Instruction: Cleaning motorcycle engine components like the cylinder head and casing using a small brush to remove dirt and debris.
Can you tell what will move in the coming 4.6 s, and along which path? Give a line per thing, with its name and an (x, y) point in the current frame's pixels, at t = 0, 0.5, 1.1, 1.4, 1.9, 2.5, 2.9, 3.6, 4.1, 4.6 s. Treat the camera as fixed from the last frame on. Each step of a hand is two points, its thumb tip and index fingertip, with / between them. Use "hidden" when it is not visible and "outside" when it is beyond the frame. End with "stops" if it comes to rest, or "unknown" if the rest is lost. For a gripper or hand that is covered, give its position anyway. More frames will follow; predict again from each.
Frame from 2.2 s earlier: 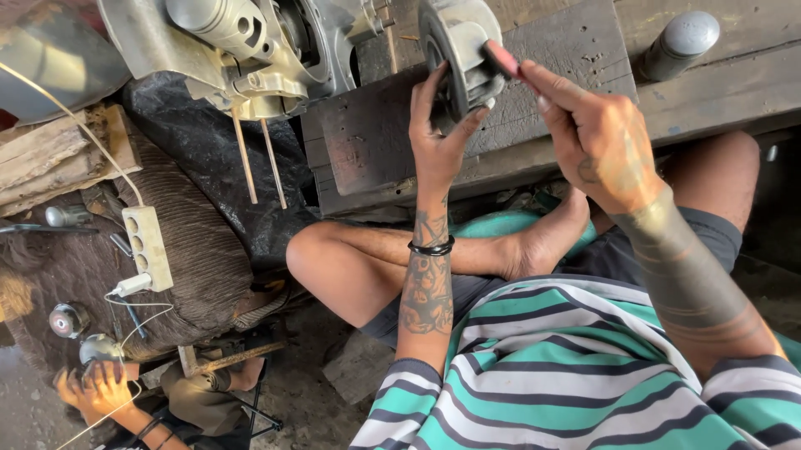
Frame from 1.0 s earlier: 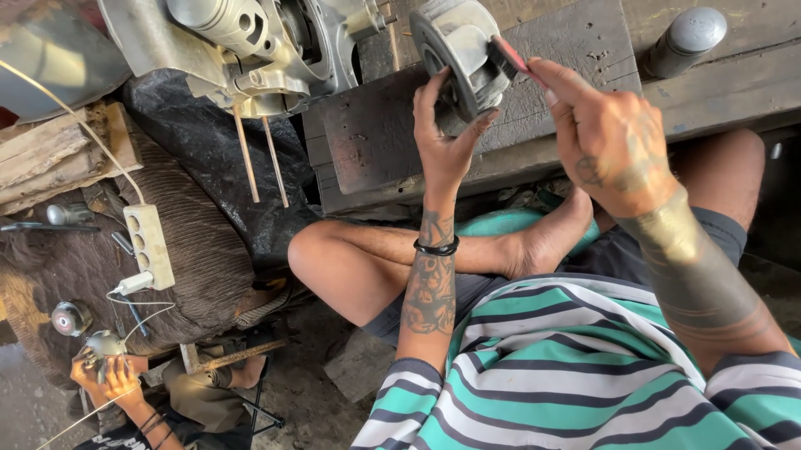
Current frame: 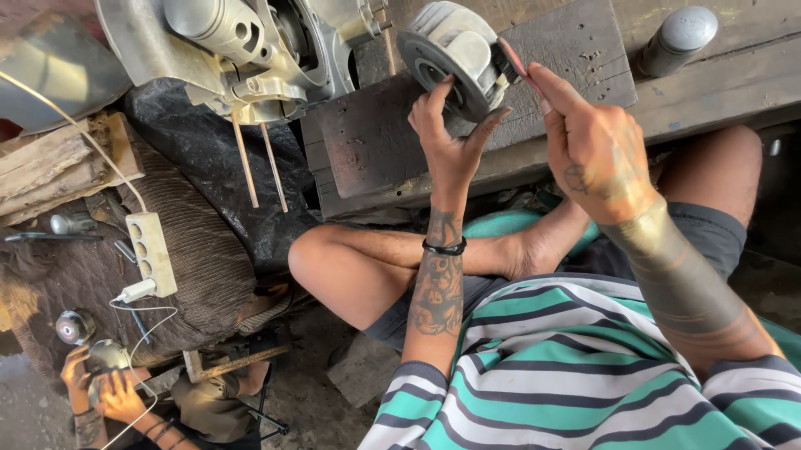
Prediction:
small red brush: (519, 65) (499, 71) (485, 89) (498, 72) (503, 76) (488, 91) (493, 85) (497, 82) (490, 88) (494, 96)
left hand: (506, 114)/(451, 79) (498, 109)/(440, 78) (491, 109)/(435, 77) stops
right hand: (545, 107)/(532, 67) (531, 122)/(516, 71) (530, 126)/(507, 82) (530, 118)/(513, 75) (535, 116)/(514, 76) (525, 127)/(503, 90) (530, 124)/(510, 85) (534, 120)/(517, 83) (522, 126)/(507, 91) (527, 123)/(503, 93)

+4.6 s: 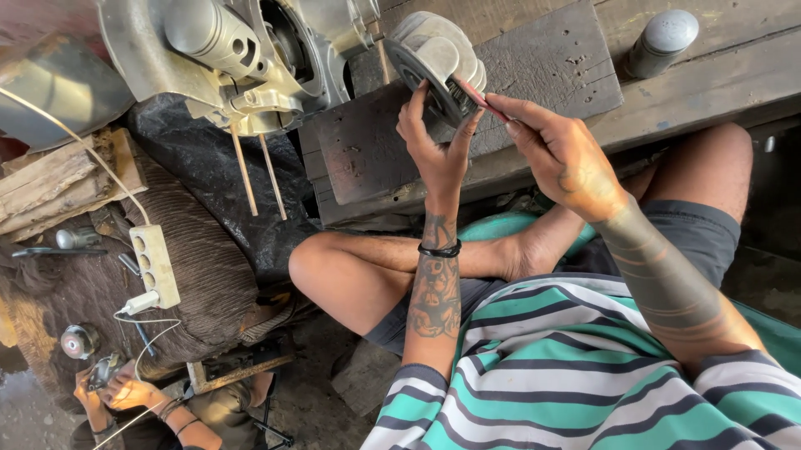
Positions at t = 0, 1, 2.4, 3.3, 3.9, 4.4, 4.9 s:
finned metal cylinder head: (437, 67) (445, 67) (460, 55) (455, 59) (452, 57) (452, 59) (450, 67)
small red brush: (481, 101) (543, 28) (523, 41) (523, 36) (520, 46) (550, 1) (564, 16)
left hand: (477, 116)/(426, 86) (452, 118)/(420, 83) (461, 85)/(420, 42) (466, 84)/(431, 56) (456, 81)/(417, 52) (458, 86)/(426, 59) (454, 95)/(424, 67)
right hand: (513, 126)/(489, 98) (566, 61)/(548, 44) (531, 44)/(551, 68) (529, 47)/(556, 69) (532, 52)/(554, 70) (557, 43)/(548, 34) (580, 49)/(568, 15)

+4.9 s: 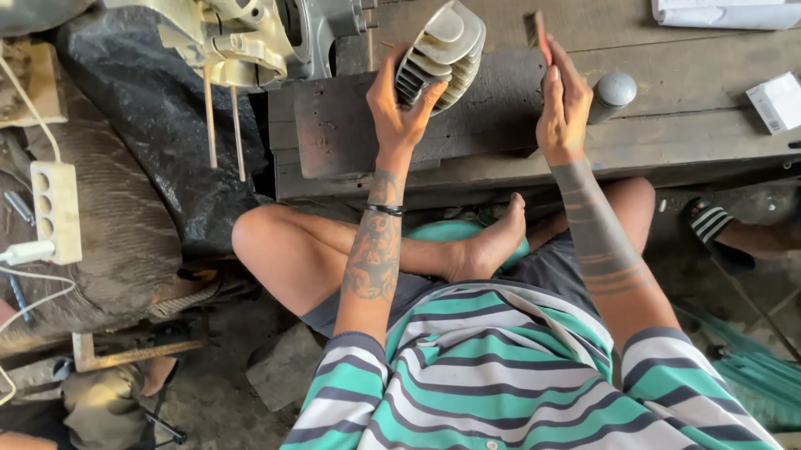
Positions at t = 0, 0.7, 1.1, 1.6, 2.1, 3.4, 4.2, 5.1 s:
finned metal cylinder head: (441, 58) (439, 56) (438, 55) (438, 58) (446, 58) (448, 63) (453, 69) (443, 66)
small red brush: (543, 41) (467, 76) (476, 73) (478, 75) (538, 93) (492, 80) (520, 90) (488, 74)
right hand: (551, 73)/(546, 43) (500, 92)/(481, 76) (513, 98)/(494, 76) (513, 99)/(496, 75) (566, 117)/(549, 97) (525, 107)/(511, 81) (546, 114)/(536, 94) (520, 102)/(508, 79)

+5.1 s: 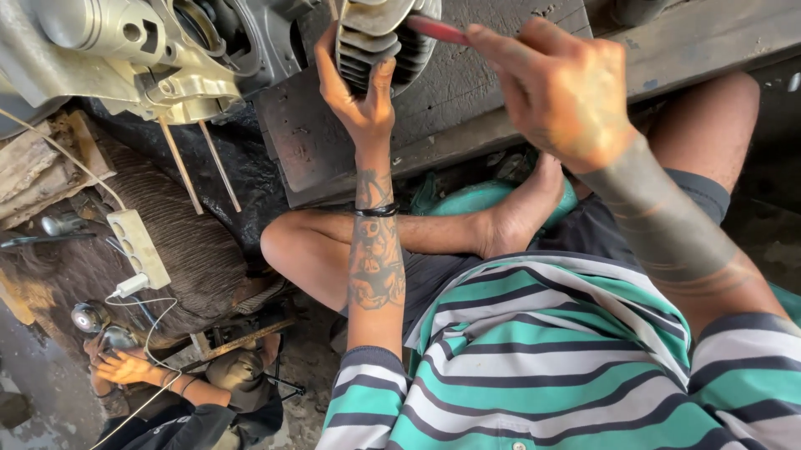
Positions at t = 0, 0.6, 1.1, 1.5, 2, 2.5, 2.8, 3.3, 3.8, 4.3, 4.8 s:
finned metal cylinder head: (388, 37) (382, 36) (390, 39) (386, 51) (405, 44) (394, 45) (392, 47) (389, 46) (387, 50) (405, 49) (387, 49)
small red brush: (443, 31) (527, 17) (429, 20) (540, 28) (472, 25) (446, 24) (469, 25) (429, 20) (454, 25) (475, 29) hidden
left hand: (383, 65)/(345, 25) (378, 62)/(345, 29) (388, 61)/(350, 24) (384, 65)/(347, 30) (411, 62)/(370, 22) (390, 61)/(353, 25) (387, 61)/(352, 24) (385, 63)/(348, 27) (383, 62)/(348, 24) (406, 62)/(367, 24) (385, 66)/(348, 33)
right hand: (494, 55)/(471, 28) (567, 50)/(531, 22) (476, 35)/(447, 14) (574, 44)/(547, 26) (528, 41)/(500, 23) (498, 42)/(474, 26) (521, 38)/(501, 22) (486, 30)/(434, 10) (549, 39)/(512, 31) (539, 36)/(522, 46) (494, 34)/(449, 15)

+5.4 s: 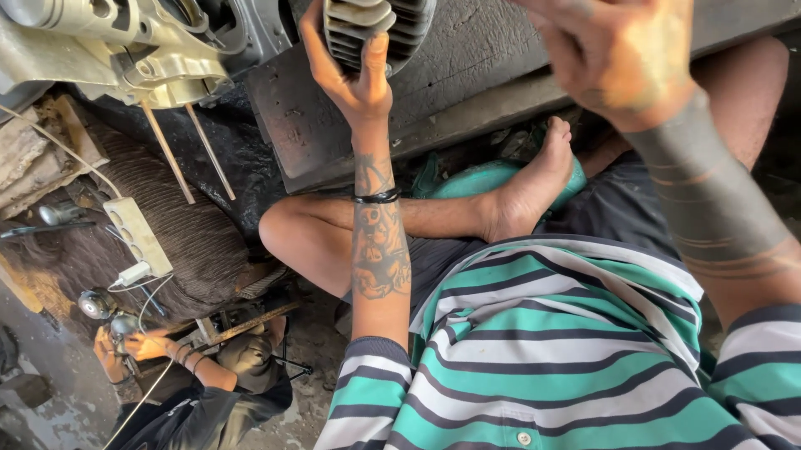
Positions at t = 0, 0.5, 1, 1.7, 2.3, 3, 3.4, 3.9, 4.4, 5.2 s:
finned metal cylinder head: (378, 27) (395, 28) (390, 23) (392, 27) (388, 34) (393, 33) (392, 37) (383, 39) (393, 18) (389, 19)
small red brush: hidden hidden hidden (437, 44) (446, 39) (453, 39) (455, 39) (460, 34) (427, 36) (425, 25)
left hand: (375, 39)/outside (396, 36)/(356, 1) (394, 38)/outside (394, 46)/outside (374, 58)/(343, 7) (385, 50)/outside (387, 48)/(363, 0) (371, 51)/outside (366, 44)/outside (381, 45)/outside
right hand: (543, 6)/outside (545, 8)/(558, 29) (497, 6)/outside (483, 50)/(465, 36) (485, 50)/(467, 30) (492, 58)/(477, 33) (500, 58)/(482, 36) (494, 69)/(482, 37) (472, 97)/(450, 39) (474, 74)/(449, 29)

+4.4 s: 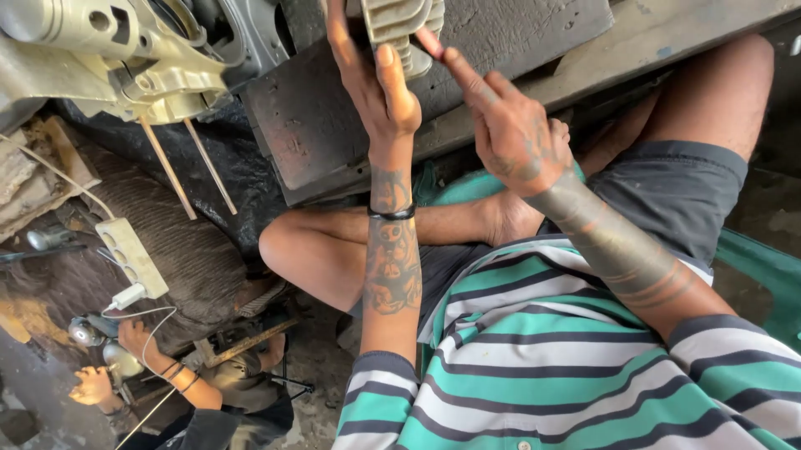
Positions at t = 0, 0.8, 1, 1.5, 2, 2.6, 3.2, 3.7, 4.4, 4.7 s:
finned metal cylinder head: (403, 27) (399, 28) (397, 25) (397, 13) (391, 28) (418, 40) (419, 47) stops
small red brush: (433, 45) (432, 33) (442, 23) outside (442, 20) (477, 26) (489, 42) (461, 63) (454, 68) (454, 67)
left hand: (378, 53)/outside (391, 54)/(343, 5) (392, 50)/(341, 3) (381, 5)/outside (378, 25)/outside (433, 73)/(370, 14) (427, 85)/(366, 20) (421, 84)/(365, 16) (423, 83)/(367, 15) (416, 87)/(365, 15)
right hand: (479, 103)/(457, 47) (481, 80)/(456, 37) (484, 74)/(457, 30) (479, 54)/(457, 4) (488, 64)/(466, 21) (522, 64)/(503, 24) (529, 87)/(509, 46) (511, 101)/(487, 62) stops

